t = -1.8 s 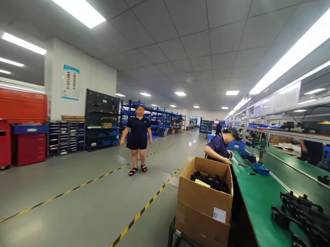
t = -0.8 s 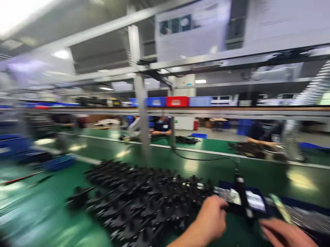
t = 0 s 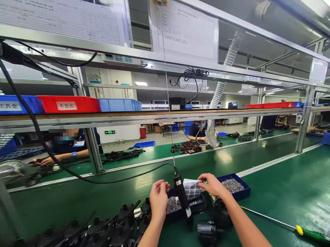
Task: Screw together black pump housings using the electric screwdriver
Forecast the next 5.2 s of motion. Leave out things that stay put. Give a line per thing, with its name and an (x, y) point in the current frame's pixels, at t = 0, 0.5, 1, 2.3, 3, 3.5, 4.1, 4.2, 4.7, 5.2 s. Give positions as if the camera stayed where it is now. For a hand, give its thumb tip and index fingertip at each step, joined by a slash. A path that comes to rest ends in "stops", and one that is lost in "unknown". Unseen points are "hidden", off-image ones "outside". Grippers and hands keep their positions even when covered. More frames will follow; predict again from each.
black pump housing: hidden hidden hidden outside outside outside (182, 244) (179, 245) outside outside
roll of silver labels: (192, 189) (190, 192) (189, 195) (188, 195) (190, 195) stops
small silver label sticker: hidden hidden hidden hidden hidden (197, 170) (191, 207) (190, 214) outside outside
left hand: (170, 180)/(170, 180) (187, 195)/(185, 183) (184, 192)/(183, 193) (182, 183)/(183, 184) (187, 191)/(186, 191) outside outside/(178, 224) outside/(179, 227) outside/(184, 231) outside/(185, 230)
right hand: (197, 184)/(198, 184) (193, 186)/(194, 187) (189, 184)/(191, 187) (188, 181)/(189, 170) (185, 181)/(191, 164) (201, 173)/(215, 154) (192, 238)/(201, 202) (194, 234)/(202, 201) (191, 236)/(196, 203) (191, 238)/(193, 206)

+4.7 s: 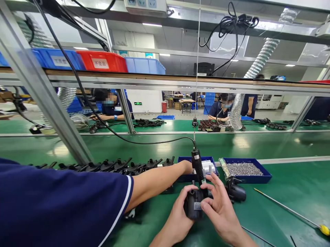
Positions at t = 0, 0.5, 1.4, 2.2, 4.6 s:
black pump housing: (194, 204) (195, 204) (196, 205) (197, 204) (216, 200)
left hand: (201, 213)/(198, 192) (201, 210)/(198, 192) (201, 214)/(199, 192) (201, 209)/(199, 192) (222, 213)/(219, 197)
right hand: (205, 198)/(212, 175) (204, 200)/(209, 176) (207, 199)/(213, 173) (205, 201)/(210, 177) outside

